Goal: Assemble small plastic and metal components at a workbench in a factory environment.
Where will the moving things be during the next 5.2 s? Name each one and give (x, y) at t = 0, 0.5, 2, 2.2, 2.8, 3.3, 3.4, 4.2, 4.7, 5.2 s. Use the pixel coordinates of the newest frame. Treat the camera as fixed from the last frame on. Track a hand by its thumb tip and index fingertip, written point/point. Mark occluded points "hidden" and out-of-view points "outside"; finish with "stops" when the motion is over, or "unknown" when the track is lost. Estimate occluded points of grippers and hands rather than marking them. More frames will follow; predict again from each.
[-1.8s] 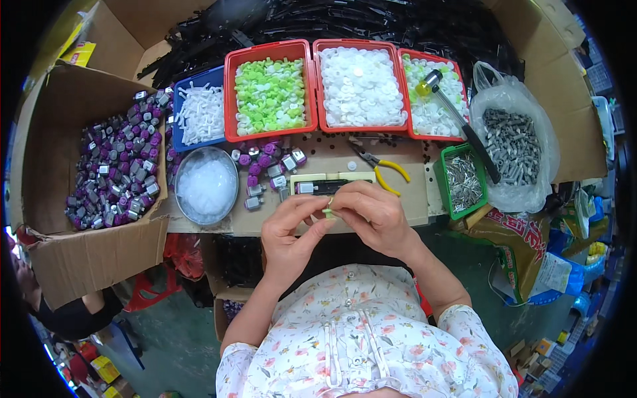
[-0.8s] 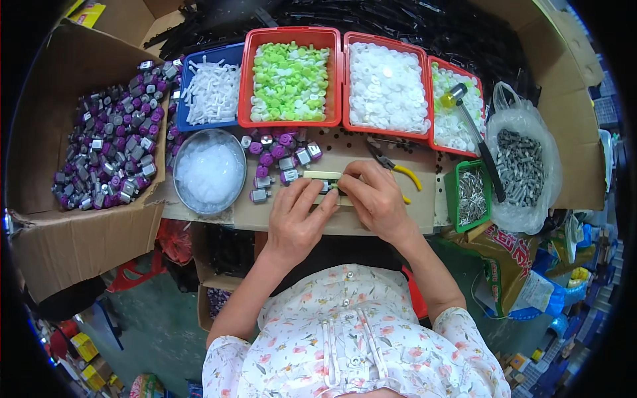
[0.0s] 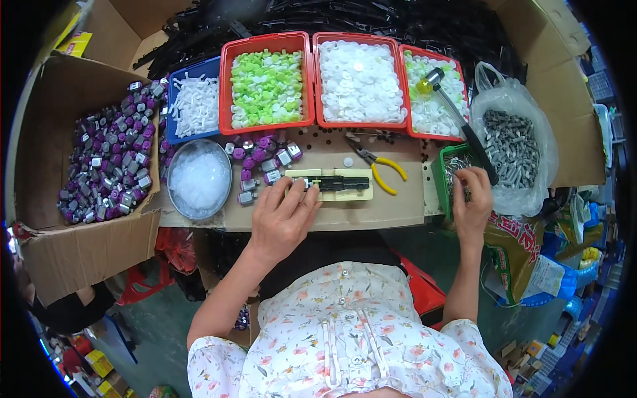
small green plastic gear: hidden hidden (345, 155) (350, 161) (346, 171) (341, 170) (342, 170) (341, 180) (325, 184) (320, 185)
thin metal axle pin: hidden hidden (353, 164) (354, 166) (350, 172) (345, 174) (346, 174) (344, 181) (327, 183) (322, 184)
left hand: (312, 203)/(314, 189) (291, 175)/(291, 161) (341, 161)/(341, 149) (342, 164)/(344, 153) (337, 170)/(338, 162) (332, 173)/(333, 163) (333, 173)/(333, 164) (336, 194)/(336, 177) (319, 198)/(312, 177) (317, 207)/(320, 193)
right hand: (457, 180)/(460, 173) (464, 181)/(466, 178) (362, 168)/(364, 162) (362, 171)/(365, 164) (357, 176)/(360, 169) (352, 179)/(353, 173) (354, 179)/(354, 174) (349, 184)/(349, 175) (336, 186)/(335, 179) (332, 191)/(331, 184)

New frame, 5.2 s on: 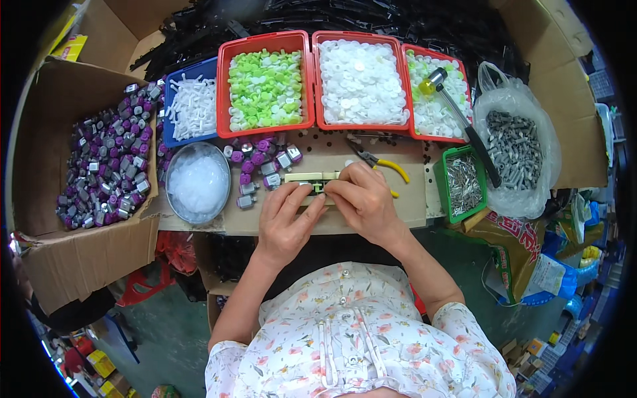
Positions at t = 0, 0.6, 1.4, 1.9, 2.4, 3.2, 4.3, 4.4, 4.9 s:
small white plastic gear: hidden hidden hidden hidden hidden (390, 167) (360, 190) (359, 190) (354, 193)
thin metal axle pin: hidden hidden hidden hidden hidden (397, 175) (367, 193) (368, 192) (359, 195)
left hand: (318, 210)/(321, 197) (314, 214)/(320, 199) (319, 196)/(324, 187) (418, 126)/(424, 122) (423, 121)/(425, 118) (384, 168)/(382, 162) (361, 203)/(360, 182) stops
right hand: (333, 195)/(332, 188) (337, 206)/(331, 195) (462, 177)/(467, 171) (466, 178)/(468, 177) (461, 174)/(463, 169) (402, 177)/(409, 172) (375, 196)/(376, 188) (375, 196)/(378, 187) (365, 199)/(369, 191)

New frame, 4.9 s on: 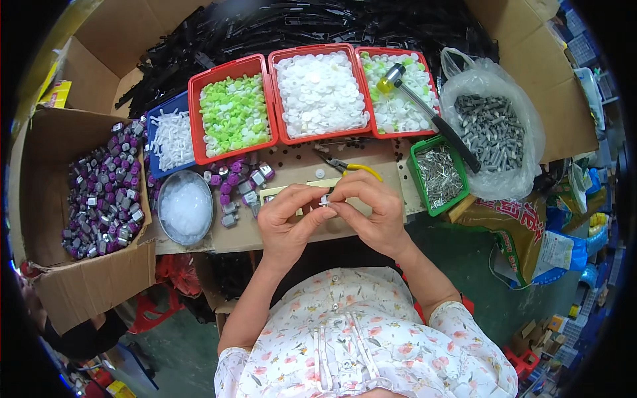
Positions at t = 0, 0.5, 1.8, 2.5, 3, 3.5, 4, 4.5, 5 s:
small white plastic gear: (323, 200) (306, 195) stops
thin metal axle pin: (328, 201) (309, 196) hidden hidden hidden hidden hidden hidden hidden
left hand: (333, 213)/(323, 188) (294, 223)/(279, 203) (289, 224)/(283, 213) (230, 128)/(228, 121) (171, 126)/(170, 119) (163, 144)/(161, 137) (145, 150)/(147, 141) (172, 141)/(175, 119) (247, 162)/(252, 124)
right hand: (335, 204)/(336, 196) (316, 196)/(315, 192) (428, 143)/(426, 135) (483, 140)/(488, 141) (494, 139)/(499, 133) (493, 141)/(499, 132) (494, 126)/(493, 116) (462, 120)/(460, 107) (272, 166)/(262, 152)

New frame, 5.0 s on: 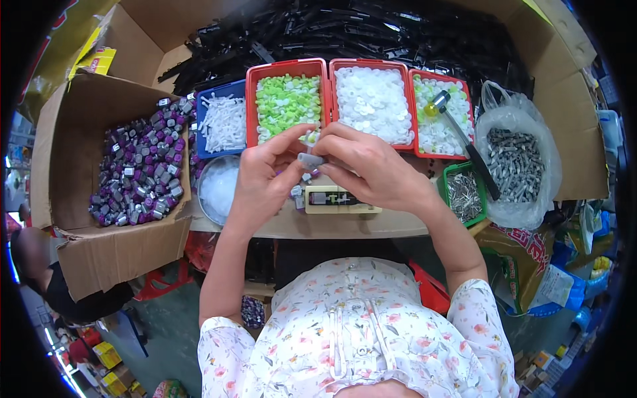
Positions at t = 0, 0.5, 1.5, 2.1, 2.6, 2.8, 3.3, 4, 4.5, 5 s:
white plastic rod: hidden (259, 165) (269, 189) (293, 192) (320, 196) (319, 197) (333, 197) (341, 201) stops
grey plastic sleeve: (311, 160) (308, 174) (305, 195) (323, 194) (337, 196) (340, 196) (351, 196) (358, 203) stops
left hand: (303, 161)/(312, 128) (255, 169)/(255, 160) (262, 197)/(254, 183) (291, 200)/(285, 188) (314, 197)/(311, 190) (317, 197)/(309, 181) (335, 200)/(334, 191) (343, 205)/(343, 195) (341, 215)/(342, 202) (343, 216)/(342, 203)
right hand: (326, 169)/(319, 155) (327, 181)/(318, 166) (320, 200)/(314, 190) (337, 200)/(331, 190) (350, 200)/(346, 192) (355, 199)/(349, 190) (361, 212)/(360, 188) (369, 220)/(370, 200) (379, 214)/(381, 200) (369, 213)/(367, 193)

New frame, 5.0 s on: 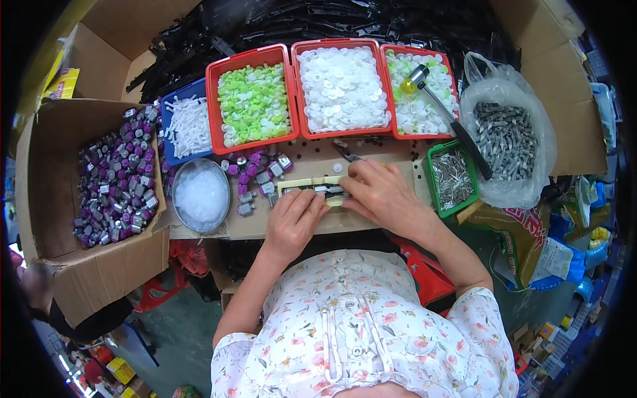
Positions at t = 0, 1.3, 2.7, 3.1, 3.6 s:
long black plastic cover: hidden hidden (316, 189) (312, 189) (333, 188)
left hand: (323, 209)/(320, 195) (316, 200)/(320, 189) (256, 179)/(252, 166) (275, 190)/(271, 179) (321, 201)/(324, 191)
right hand: (350, 203)/(346, 182) (333, 23)/(334, 20) (344, 198)/(336, 180) (337, 198)/(330, 181) (403, 142)/(405, 125)

